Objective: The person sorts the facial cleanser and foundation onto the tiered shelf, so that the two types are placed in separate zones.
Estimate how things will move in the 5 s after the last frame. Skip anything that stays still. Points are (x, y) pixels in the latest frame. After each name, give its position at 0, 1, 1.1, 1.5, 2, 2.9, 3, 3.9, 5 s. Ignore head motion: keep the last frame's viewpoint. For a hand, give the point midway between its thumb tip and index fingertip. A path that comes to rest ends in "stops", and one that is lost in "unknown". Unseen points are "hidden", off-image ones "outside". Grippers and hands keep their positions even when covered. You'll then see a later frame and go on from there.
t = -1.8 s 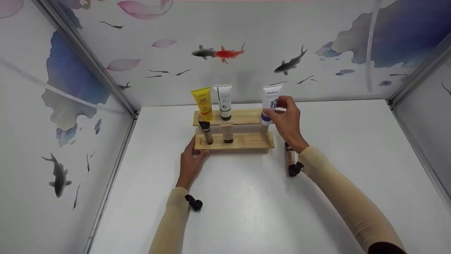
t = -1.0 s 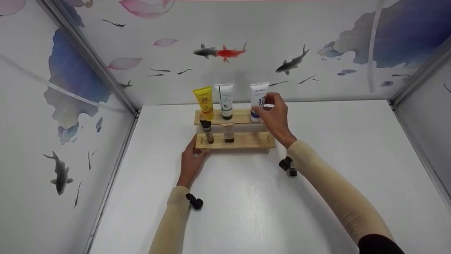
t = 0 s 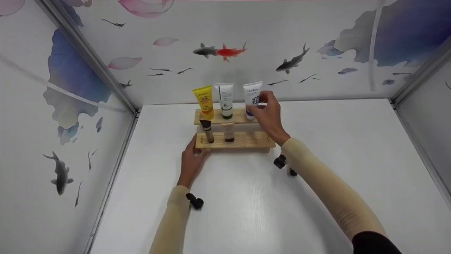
right hand: (255, 101) (269, 113) (271, 115) (276, 119) (281, 129) (286, 143) (286, 144) (294, 148) (295, 152)

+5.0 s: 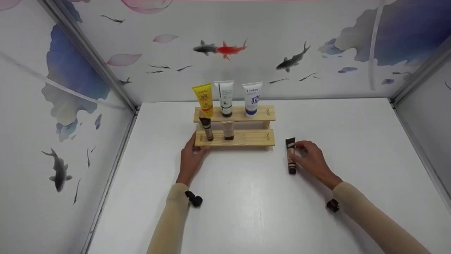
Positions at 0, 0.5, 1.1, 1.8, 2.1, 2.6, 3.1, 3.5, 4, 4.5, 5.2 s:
beige foundation tube with black ends: (291, 156) (290, 155) (289, 154) (295, 142) (297, 138) (300, 134) (302, 131) (301, 130) (295, 128) (286, 127) (272, 126)
right hand: (294, 150) (292, 151) (290, 153) (297, 143) (299, 141) (301, 137) (303, 134) (302, 133) (296, 132) (287, 131) (274, 129)

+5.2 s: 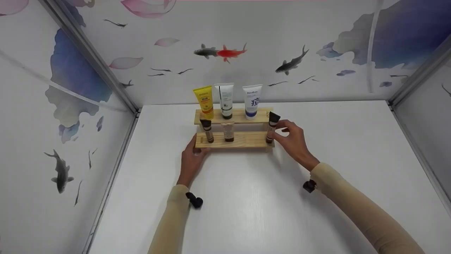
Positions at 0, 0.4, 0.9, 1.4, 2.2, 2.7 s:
beige foundation tube with black ends: (272, 128) (266, 126) (261, 126) (256, 128) stops
right hand: (273, 131) (268, 130) (263, 129) (258, 130) stops

